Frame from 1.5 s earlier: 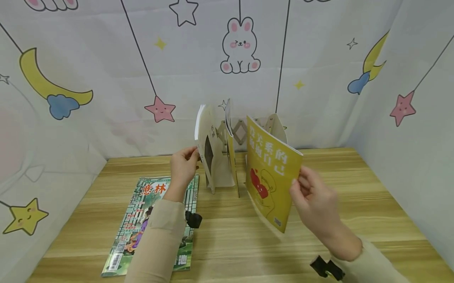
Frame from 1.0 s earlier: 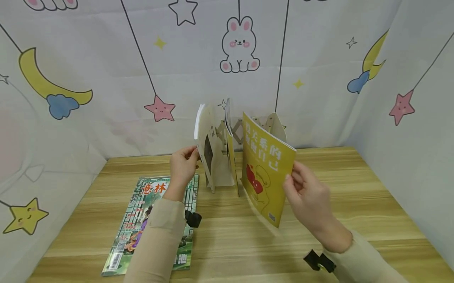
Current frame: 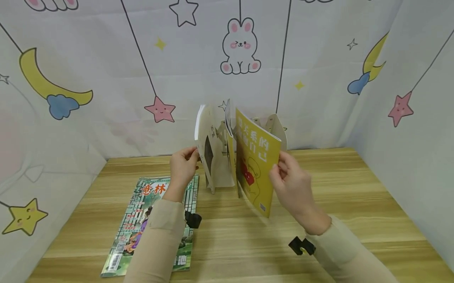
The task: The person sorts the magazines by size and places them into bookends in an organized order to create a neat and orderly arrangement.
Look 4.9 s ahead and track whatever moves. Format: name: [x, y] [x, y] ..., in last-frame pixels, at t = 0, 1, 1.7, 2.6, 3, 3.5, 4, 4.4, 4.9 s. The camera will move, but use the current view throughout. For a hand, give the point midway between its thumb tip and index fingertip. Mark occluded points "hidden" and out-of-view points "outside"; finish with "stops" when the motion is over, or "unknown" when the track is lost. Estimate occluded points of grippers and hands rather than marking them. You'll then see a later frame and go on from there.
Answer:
yellow magazine with red heart: [255, 160] [246, 158] [241, 159] [238, 155] [238, 154] [236, 155] [257, 150] stops
right hand: [270, 158] [255, 156] [250, 154] [241, 150] [239, 149] [234, 155] [244, 153] [257, 147] [275, 141]

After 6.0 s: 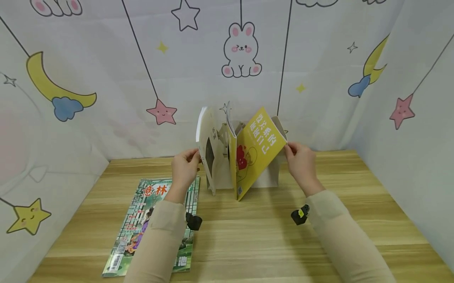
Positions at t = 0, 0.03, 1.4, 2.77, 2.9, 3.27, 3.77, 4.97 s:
green illustrated magazine: [152, 226] [152, 226] [152, 226] [152, 226] [152, 226] [174, 218] [172, 219] [185, 204]
left hand: [198, 150] [198, 150] [182, 163] [148, 195] [148, 201] [146, 206] [137, 206] [134, 186]

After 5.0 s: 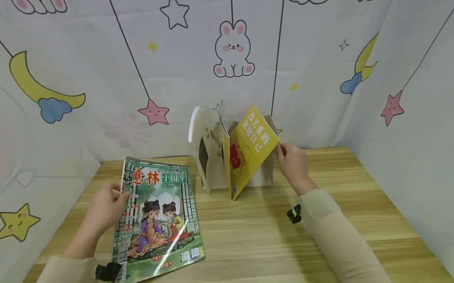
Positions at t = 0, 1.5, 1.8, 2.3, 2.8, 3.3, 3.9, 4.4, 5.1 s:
green illustrated magazine: [158, 215] [156, 189] [150, 190] [143, 184] [144, 180] [146, 176] [151, 173] [178, 173] [184, 168]
left hand: [125, 188] [119, 182] [109, 181] [102, 181] [99, 183] [95, 187] [103, 187] [138, 182] [155, 171]
right hand: [273, 145] [273, 144] [273, 145] [272, 145] [255, 146] [228, 143] [207, 139] [213, 144] [209, 143]

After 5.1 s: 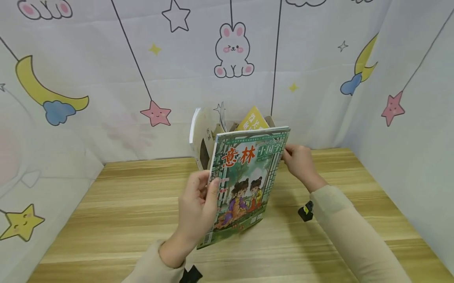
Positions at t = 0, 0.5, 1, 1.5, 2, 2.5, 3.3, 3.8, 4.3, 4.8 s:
yellow magazine with red heart: [253, 121] [253, 121] [253, 121] [253, 121] [253, 121] [256, 136] [254, 134] [240, 136] [222, 146] [211, 149]
green illustrated magazine: [243, 183] [249, 179] [237, 179] [219, 174] [216, 173] [215, 173] [219, 177] [203, 175] [177, 173] [160, 175]
left hand: [214, 177] [219, 169] [202, 168] [181, 171] [181, 172] [182, 172] [186, 179] [166, 178] [140, 178] [119, 182]
right hand: [275, 151] [282, 156] [273, 148] [273, 148] [273, 149] [265, 137] [253, 133] [242, 130] [227, 131] [213, 134]

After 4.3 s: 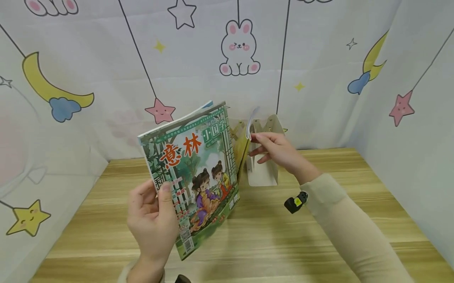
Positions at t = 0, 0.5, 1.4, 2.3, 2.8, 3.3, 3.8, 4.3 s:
yellow magazine with red heart: [244, 153] [232, 155] [226, 139] [228, 142] [231, 141] [244, 135] [254, 129] [264, 124]
green illustrated magazine: [197, 177] [180, 178] [182, 179] [182, 179] [187, 178] [203, 170] [220, 163] [234, 156]
left hand: [160, 179] [141, 182] [140, 189] [141, 189] [145, 189] [162, 183] [184, 176] [203, 167]
right hand: [247, 137] [232, 138] [219, 128] [215, 127] [223, 129] [245, 122] [264, 118] [271, 122]

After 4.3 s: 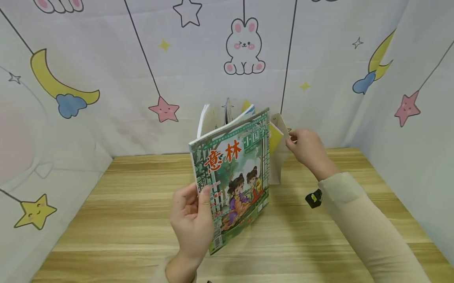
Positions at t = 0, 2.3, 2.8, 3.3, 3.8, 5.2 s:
green illustrated magazine: [236, 177] [231, 181] [239, 175] [241, 170] [247, 165] [259, 148]
left hand: [202, 184] [190, 189] [208, 175] [213, 170] [223, 167] [245, 171]
right hand: [282, 138] [262, 160] [285, 140] [281, 145] stops

